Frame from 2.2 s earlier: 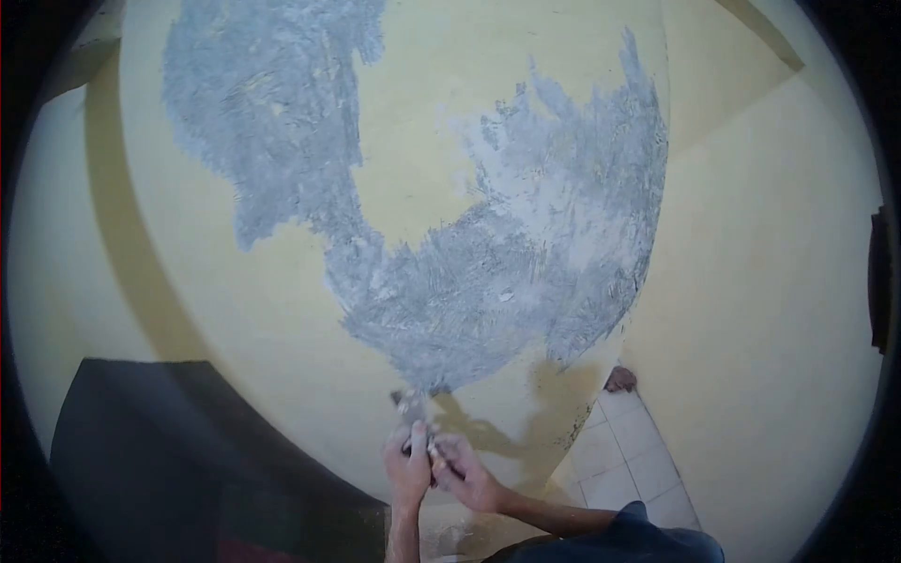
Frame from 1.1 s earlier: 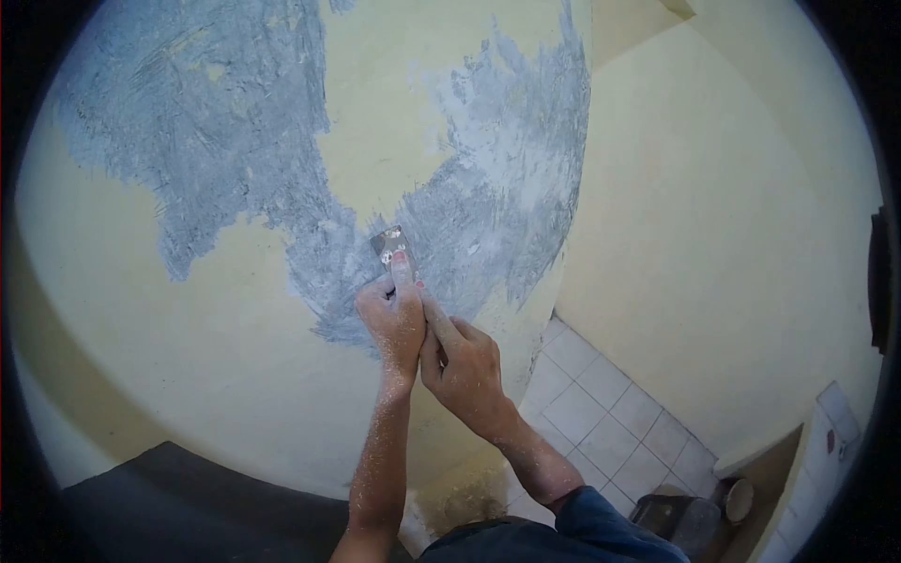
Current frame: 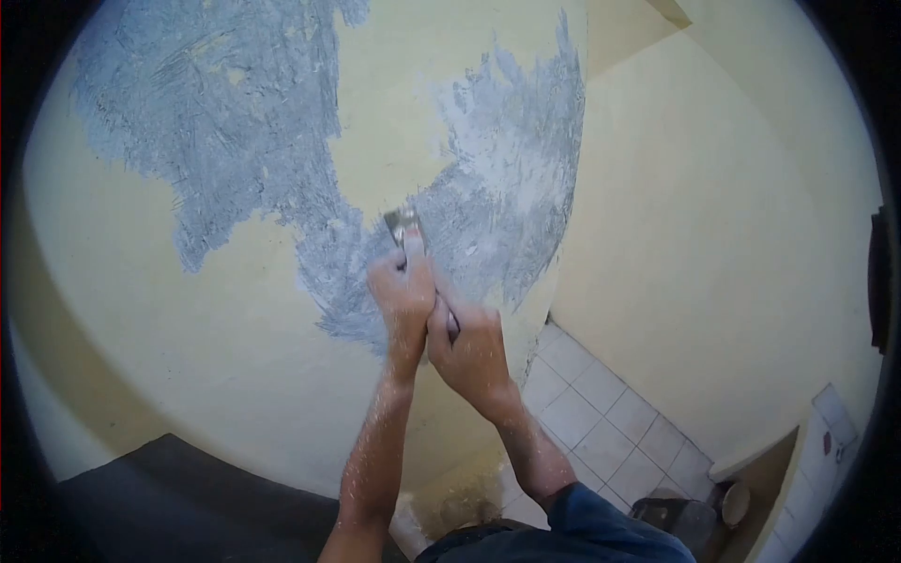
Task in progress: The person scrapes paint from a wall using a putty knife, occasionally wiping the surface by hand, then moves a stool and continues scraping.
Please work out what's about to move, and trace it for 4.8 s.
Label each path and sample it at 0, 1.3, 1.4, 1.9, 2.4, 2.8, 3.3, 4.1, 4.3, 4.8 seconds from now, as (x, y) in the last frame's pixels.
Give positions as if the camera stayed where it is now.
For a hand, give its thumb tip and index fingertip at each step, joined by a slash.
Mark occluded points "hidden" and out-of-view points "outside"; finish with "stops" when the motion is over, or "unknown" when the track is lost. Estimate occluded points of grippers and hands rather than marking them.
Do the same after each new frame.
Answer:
metal putty knife: (415, 251) (439, 234) (441, 205) (452, 216) (457, 217) (581, 259) (612, 382) (477, 226) (474, 216) (452, 235)
left hand: (411, 235)/(413, 281) (432, 208)/(433, 257) (431, 185)/(432, 236) (440, 190)/(445, 241) (447, 184)/(447, 233) (485, 203)/(464, 208) (469, 308)/(498, 249) (292, 294)/(306, 221) (265, 235)/(266, 162) (286, 190)/(280, 107)
right hand: (436, 308)/(433, 266) (466, 285)/(460, 243) (465, 261)/(460, 216) (474, 270)/(473, 225) (487, 256)/(480, 213) (570, 303)/(581, 260) (606, 408)/(607, 386) (495, 261)/(481, 209) (491, 252)/(473, 200) (473, 272)/(454, 215)

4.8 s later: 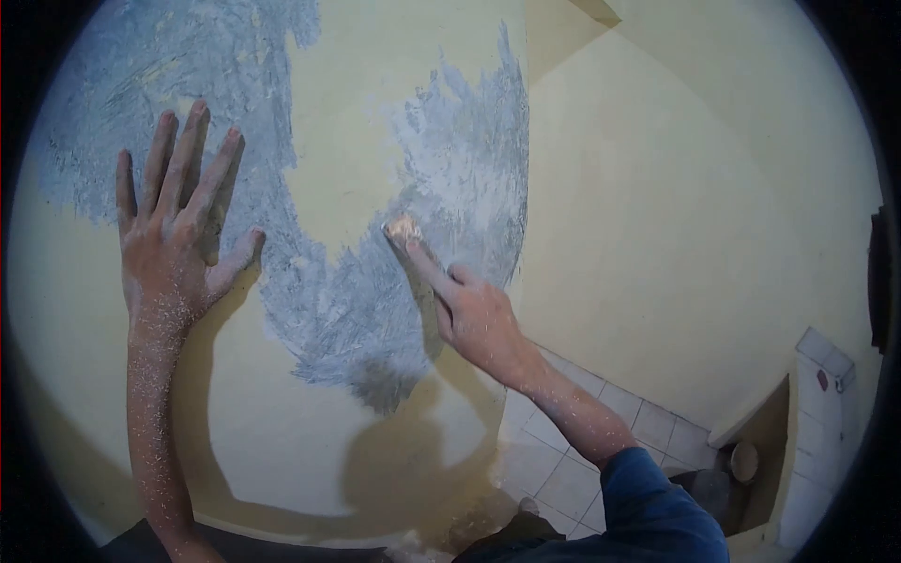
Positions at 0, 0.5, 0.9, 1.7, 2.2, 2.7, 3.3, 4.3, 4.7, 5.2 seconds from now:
metal putty knife: (420, 259) (402, 281) (398, 259) (392, 250) (391, 245) (393, 280) (391, 252) (384, 206) (387, 221) (388, 184)
left hand: (244, 229)/(234, 137) (243, 242)/(234, 147) (245, 250)/(238, 153) (248, 252)/(235, 149) (240, 257)/(233, 150) unknown
right hand: (446, 294)/(419, 237) (411, 321)/(389, 262) (409, 305)/(384, 242) (402, 302)/(378, 232) (405, 297)/(380, 225) (406, 313)/(383, 244) (400, 296)/(380, 226) (398, 262)/(377, 187) (404, 261)/(379, 186) (405, 245)/(380, 165)

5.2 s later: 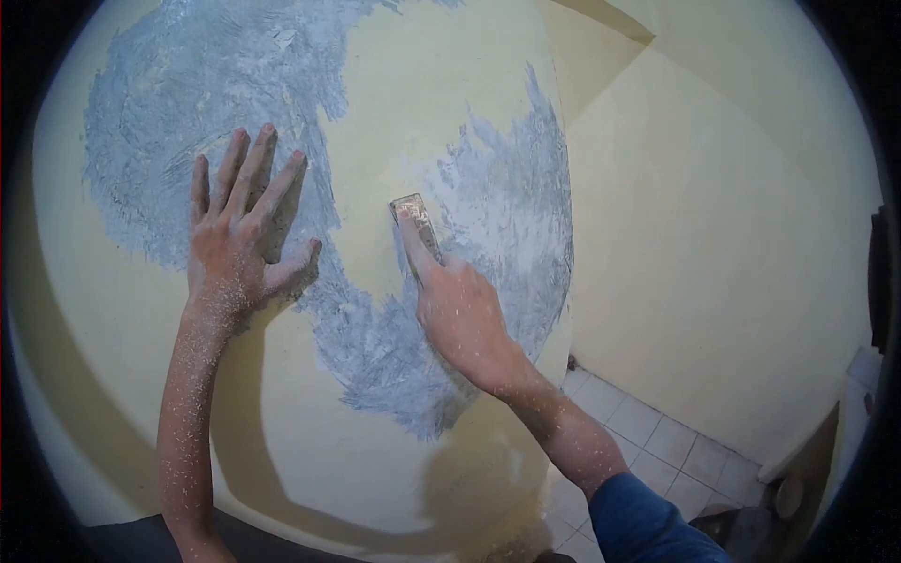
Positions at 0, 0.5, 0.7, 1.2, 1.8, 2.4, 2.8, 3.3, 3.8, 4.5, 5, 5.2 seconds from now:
metal putty knife: (422, 241) (425, 260) (430, 275) (429, 263) (427, 255) (425, 238) (420, 211) (423, 218) (432, 258) (437, 253) (443, 290) (442, 300)
right hand: (440, 295)/(414, 223) (441, 312)/(417, 241) (443, 315)/(420, 251) (440, 301)/(416, 233) (444, 289)/(420, 222) (438, 276)/(416, 208) (431, 254)/(416, 185) (433, 256)/(412, 193) (445, 286)/(423, 219) (451, 301)/(427, 235) (462, 329)/(436, 264) (460, 340)/(434, 276)

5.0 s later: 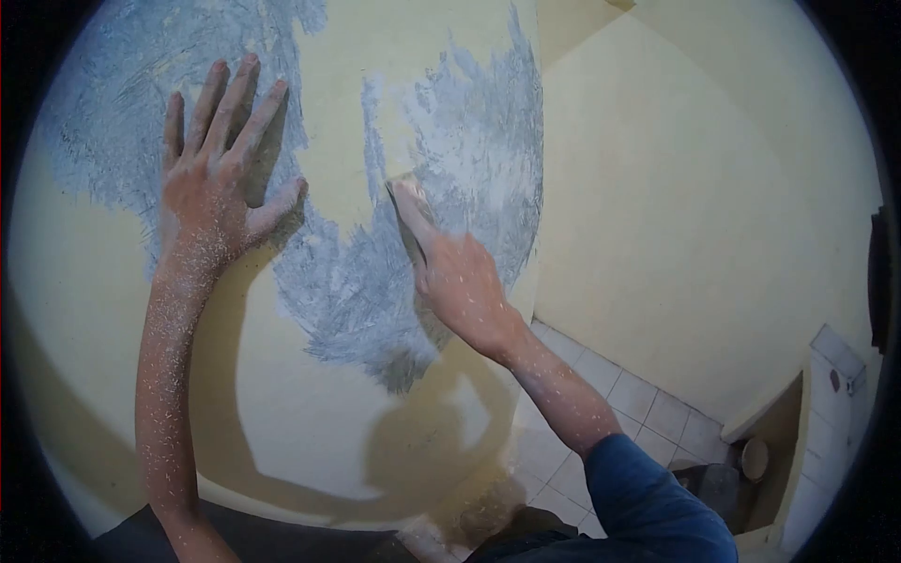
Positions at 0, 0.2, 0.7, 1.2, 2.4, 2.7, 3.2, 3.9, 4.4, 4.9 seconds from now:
metal putty knife: (418, 218) (416, 231) (420, 243) (432, 231) (423, 179) (422, 197) (414, 150) (407, 153) (430, 195) (433, 204)
left hand: (282, 176)/(286, 84) (294, 178)/(299, 88) (307, 186)/(315, 95) (322, 192)/(329, 102) (328, 195)/(297, 75) (328, 203)/(299, 80) (329, 206)/(305, 80) unknown
right hand: (438, 262)/(411, 190) (436, 275)/(407, 205) (435, 268)/(406, 197) (444, 259)/(425, 191) (432, 225)/(413, 156) (426, 223)/(409, 160) (424, 194)/(407, 127) (415, 194)/(399, 134) (432, 217)/(417, 163) (445, 235)/(422, 173)

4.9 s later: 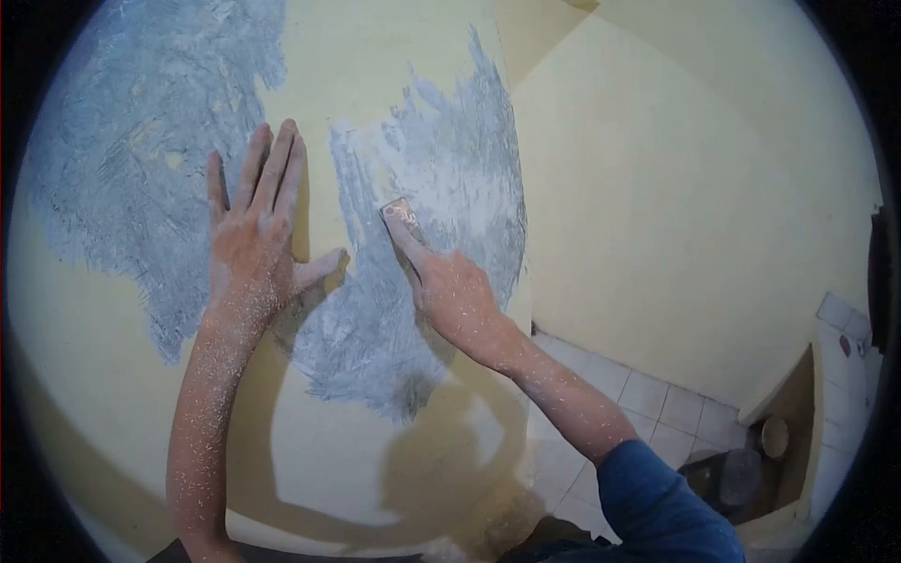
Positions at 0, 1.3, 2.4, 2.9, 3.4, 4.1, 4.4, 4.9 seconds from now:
metal putty knife: (412, 239) (428, 247) (435, 235) (417, 194) (411, 213) (404, 184) (398, 170) (381, 174)
left hand: (330, 259)/(297, 144) (411, 226)/(431, 242) (407, 225)/(426, 257) (386, 177)/(409, 208) (384, 198)/(395, 233) (375, 164)/(387, 198) (367, 150)/(372, 184) (352, 177)/(343, 210)
right hand: (428, 269)/(398, 210) (450, 264)/(426, 243) (477, 261)/(453, 227) (463, 234)/(436, 194) (456, 252)/(433, 197) (449, 220)/(423, 178) (444, 211)/(422, 167) (454, 205)/(420, 164)

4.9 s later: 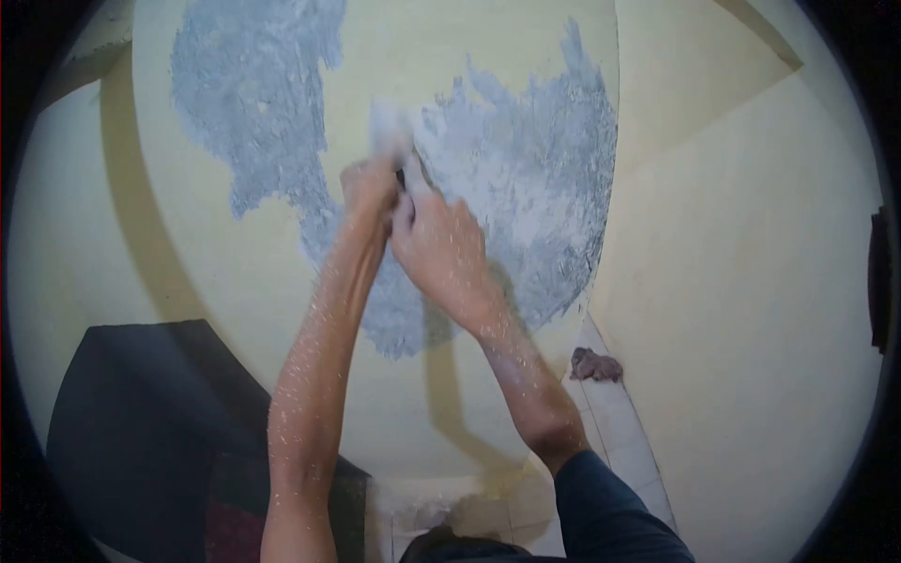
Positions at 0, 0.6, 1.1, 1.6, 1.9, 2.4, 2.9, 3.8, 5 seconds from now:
metal putty knife: (403, 155) (403, 161) (404, 248) (367, 264) (367, 259) (365, 265) (363, 246) (367, 244) (606, 387)
left hand: (400, 147)/(392, 171) (394, 132)/(390, 160) (400, 238)/(403, 263) (367, 252)/(366, 281) (369, 245)/(366, 276) (369, 253)/(369, 284) (367, 235)/(366, 269) (368, 223)/(374, 260) (412, 191)/(402, 140)
right hand: (408, 203)/(412, 158) (409, 197)/(413, 153) (409, 296)/(415, 244) (369, 310)/(373, 268) (364, 304)/(373, 261) (362, 306)/(367, 268) (363, 292)/(369, 255) (371, 287)/(371, 242) (597, 409)/(602, 389)

